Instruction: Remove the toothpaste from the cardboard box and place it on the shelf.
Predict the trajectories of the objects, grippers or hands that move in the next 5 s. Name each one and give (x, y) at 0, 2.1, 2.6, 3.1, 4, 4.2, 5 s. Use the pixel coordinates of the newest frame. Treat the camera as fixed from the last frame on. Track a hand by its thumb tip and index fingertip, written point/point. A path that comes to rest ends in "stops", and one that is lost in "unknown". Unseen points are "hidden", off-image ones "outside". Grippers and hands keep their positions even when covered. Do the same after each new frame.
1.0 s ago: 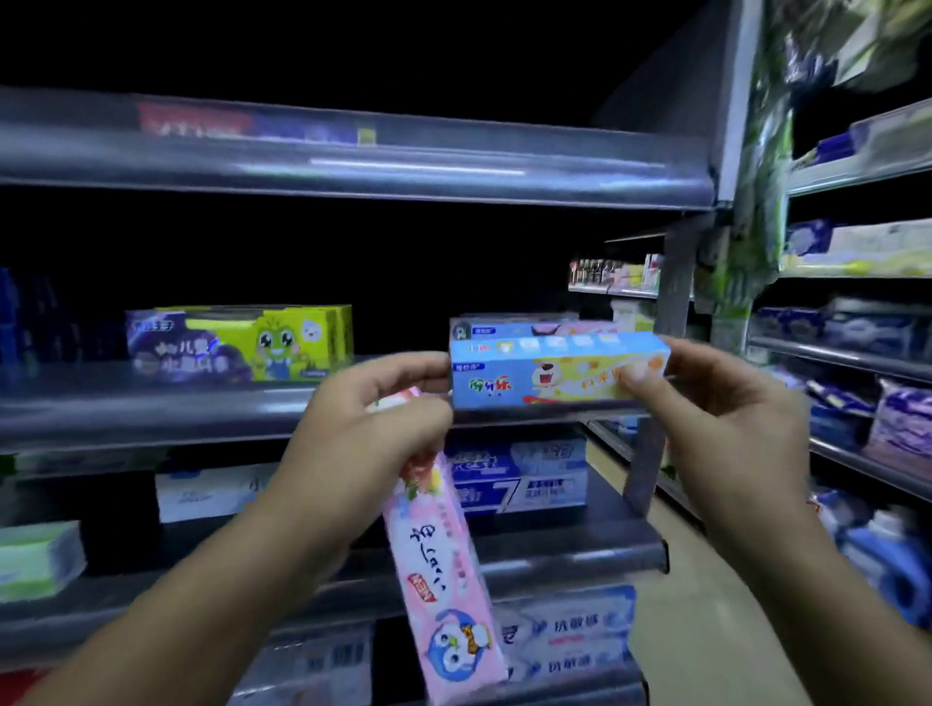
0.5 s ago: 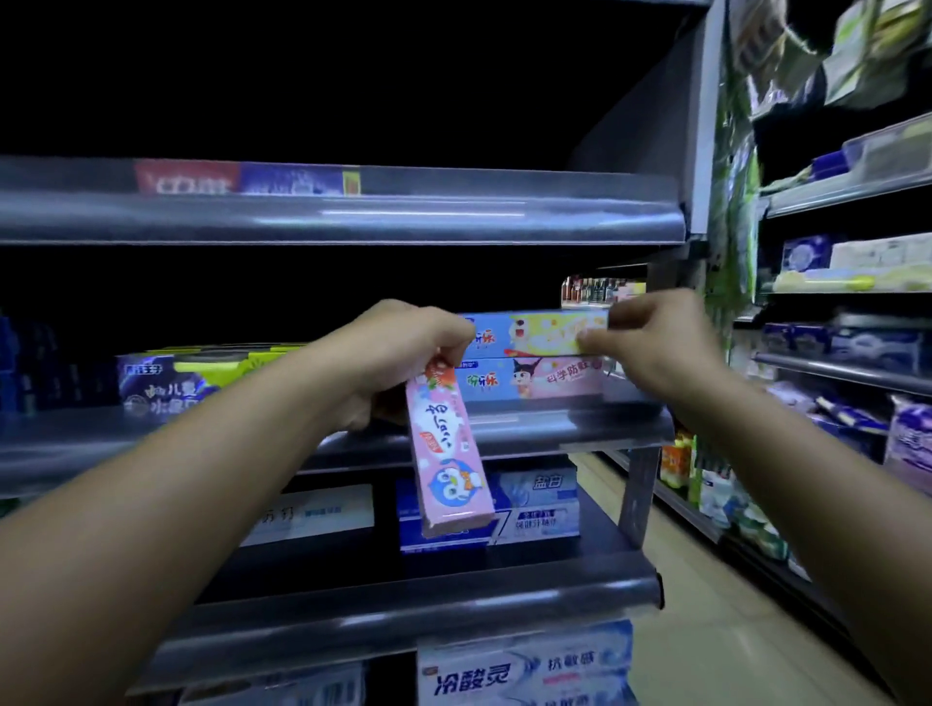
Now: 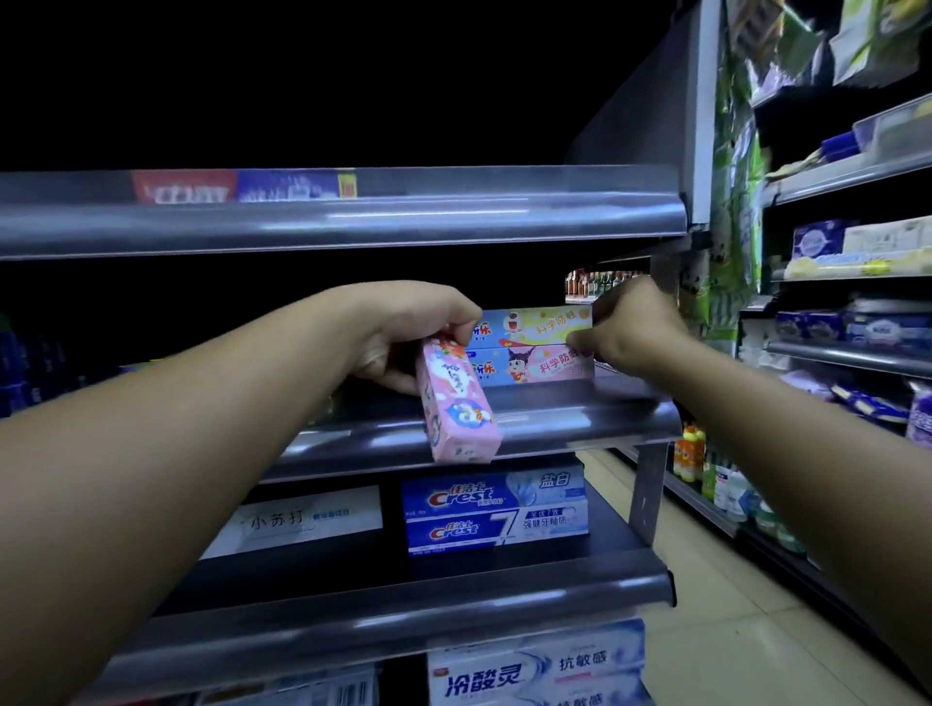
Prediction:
light blue children's toothpaste box: (532, 326) (510, 327) stops
pink penguin toothpaste box: (456, 397) (529, 376) hidden hidden hidden hidden hidden
left hand: (460, 352)/(457, 353) (482, 378)/(462, 378) outside outside outside outside outside
right hand: (560, 337)/(591, 329) (591, 358)/(596, 361) outside outside outside outside outside

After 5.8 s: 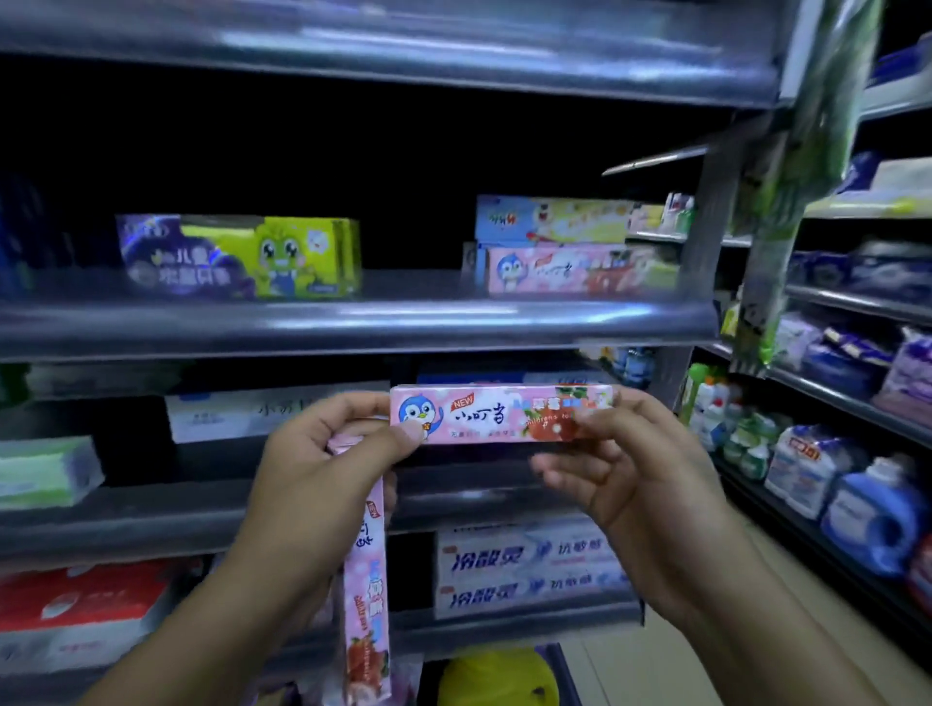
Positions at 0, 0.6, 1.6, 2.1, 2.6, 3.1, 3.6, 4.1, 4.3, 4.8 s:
pink penguin toothpaste box: (502, 413) (592, 188) (574, 224) stops
pink penguin toothpaste box: (364, 575) (445, 327) (549, 239) (597, 226) (575, 270) stops
pink penguin toothpaste box: outside outside outside outside outside outside outside outside outside (588, 288)
left hand: (412, 432)/(414, 410) (515, 197)/(515, 204) (471, 163)/(481, 171) (531, 250)/(511, 235) (491, 229)/(478, 234) outside outside outside outside (501, 308)/(469, 274)
right hand: (575, 412)/(584, 406) (647, 195)/(662, 199) (548, 336)/(591, 279) (645, 239)/(674, 194) (654, 250)/(672, 217) outside/(455, 696) outside outside outside (675, 288)/(686, 259)

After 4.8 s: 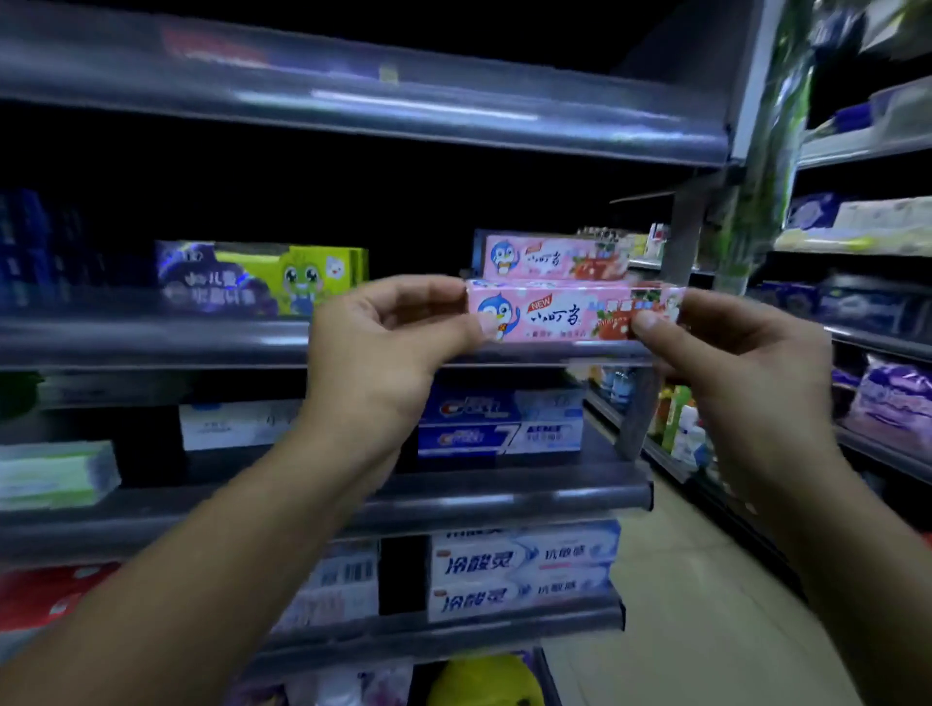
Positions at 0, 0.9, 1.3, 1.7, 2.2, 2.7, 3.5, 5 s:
pink penguin toothpaste box: (572, 313) (570, 231) hidden hidden hidden hidden hidden hidden

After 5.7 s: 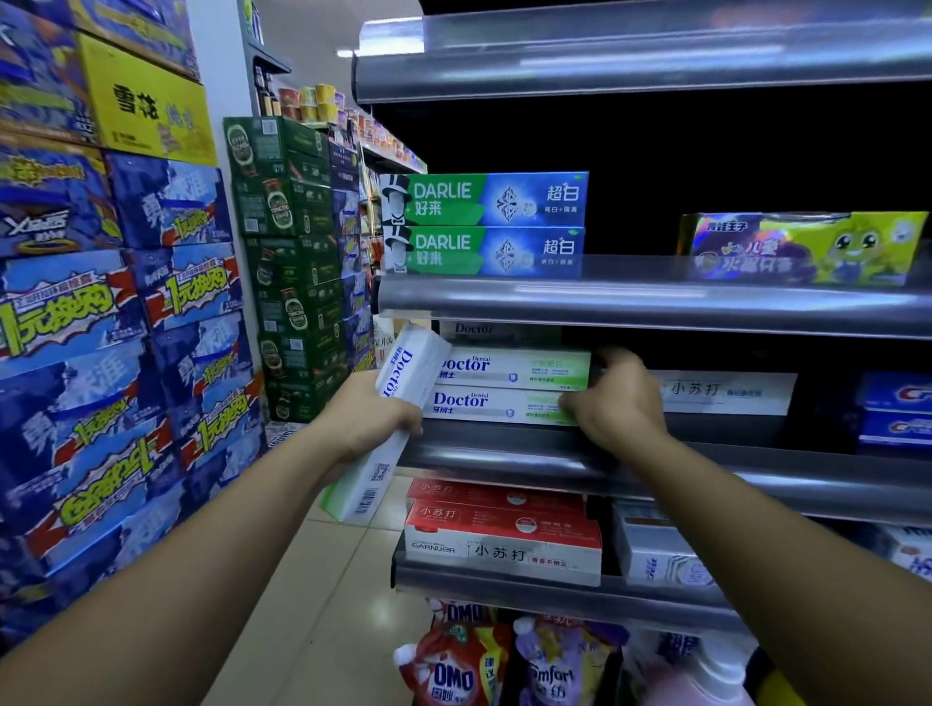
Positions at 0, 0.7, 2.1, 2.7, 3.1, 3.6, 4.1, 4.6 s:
white and green Doctor toothpaste box: (386, 422) (395, 500) (492, 415) hidden hidden hidden (494, 412) (494, 412)
white and green Doctor toothpaste box: outside outside outside outside outside outside outside (529, 540)
left hand: (421, 433)/(412, 410) (431, 459)/(431, 450) (411, 400)/(391, 376) outside outside outside (531, 651)/(542, 686) (403, 526)/(408, 510)
right hand: (570, 397)/(582, 364) (388, 666)/(412, 516) (593, 401)/(605, 372) outside outside outside outside (595, 557)/(599, 520)

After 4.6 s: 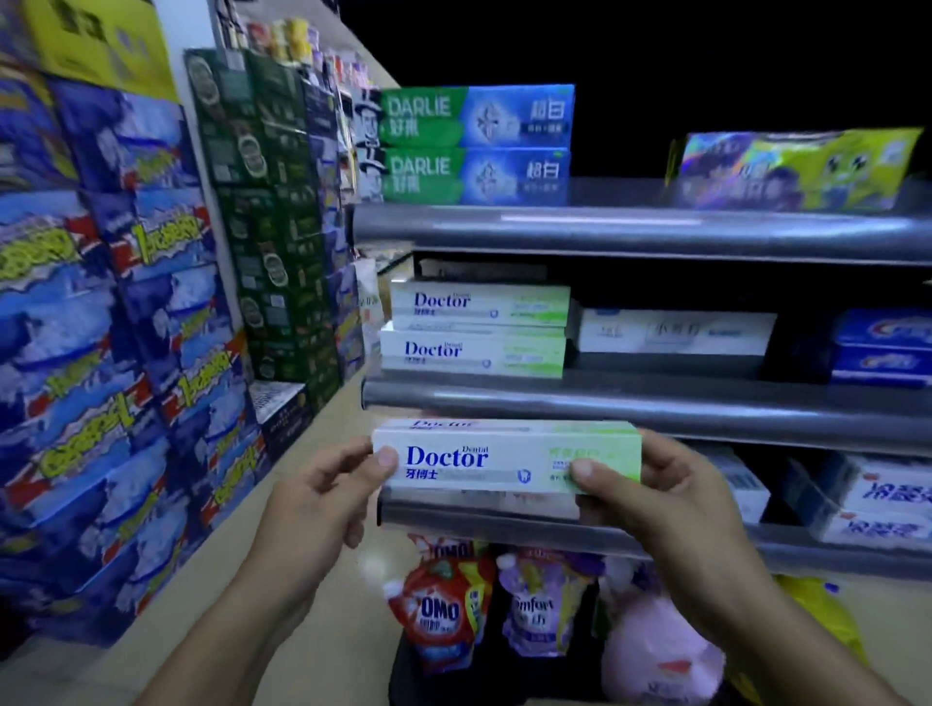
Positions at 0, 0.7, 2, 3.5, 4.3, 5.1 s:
white and green Doctor toothpaste box: (507, 457) (480, 305) (479, 295) stops
white and green Doctor toothpaste box: outside outside outside outside outside (852, 629)
left hand: (383, 453)/(389, 441) (403, 296)/(382, 296) (466, 440)/(459, 411) (717, 690)/outside outside (585, 608)/(613, 587)
right hand: (571, 475)/(576, 444) (537, 317)/(550, 311) (676, 445)/(689, 444) outside outside (904, 631)/(878, 619)

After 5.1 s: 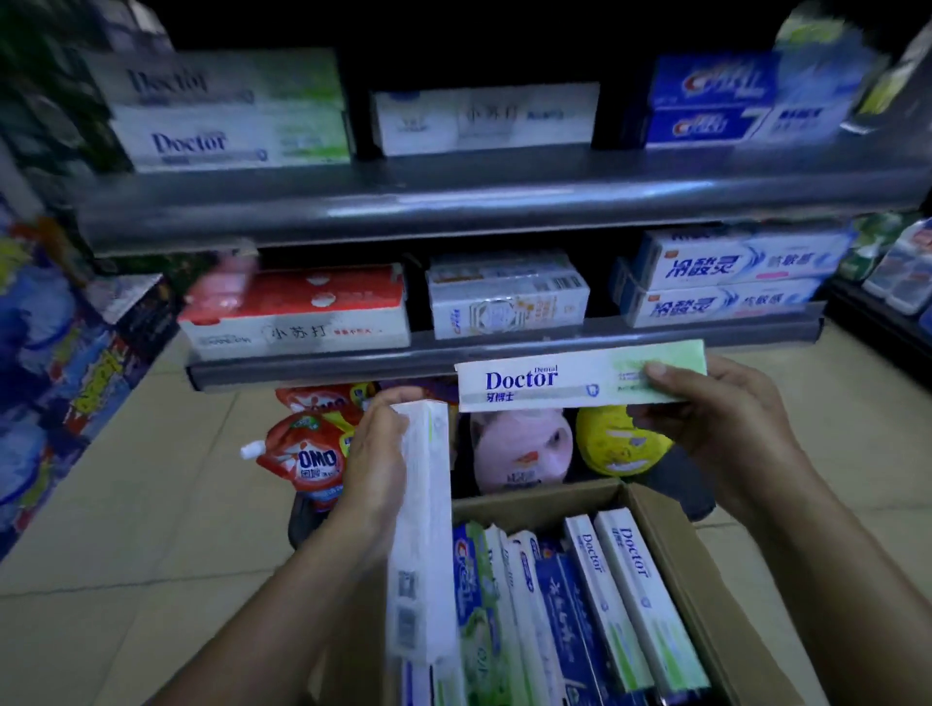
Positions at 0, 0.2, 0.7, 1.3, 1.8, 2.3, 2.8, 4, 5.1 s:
white and green Doctor toothpaste box: (582, 376) (499, 324) (221, 122) (190, 147) (147, 122) (147, 122) (147, 122) (147, 122) hidden
white and green Doctor toothpaste box: (422, 531) (305, 510) outside outside outside hidden outside (156, 47) hidden
left hand: (398, 421)/(427, 397) (320, 381)/(384, 347) outside/(89, 141) (7, 160)/(70, 154) outside/(28, 125) outside/(33, 208) (20, 231)/(16, 192) (129, 120)/(97, 127) (570, 523)/(550, 544)
right hand: (651, 376)/(636, 371) (587, 323)/(569, 317) (340, 131)/(390, 118) (279, 138)/(309, 110) (266, 137)/(306, 41) (17, 188)/(60, 171) (248, 69)/(252, 106) (316, 115)/(341, 113) (611, 497)/(616, 493)

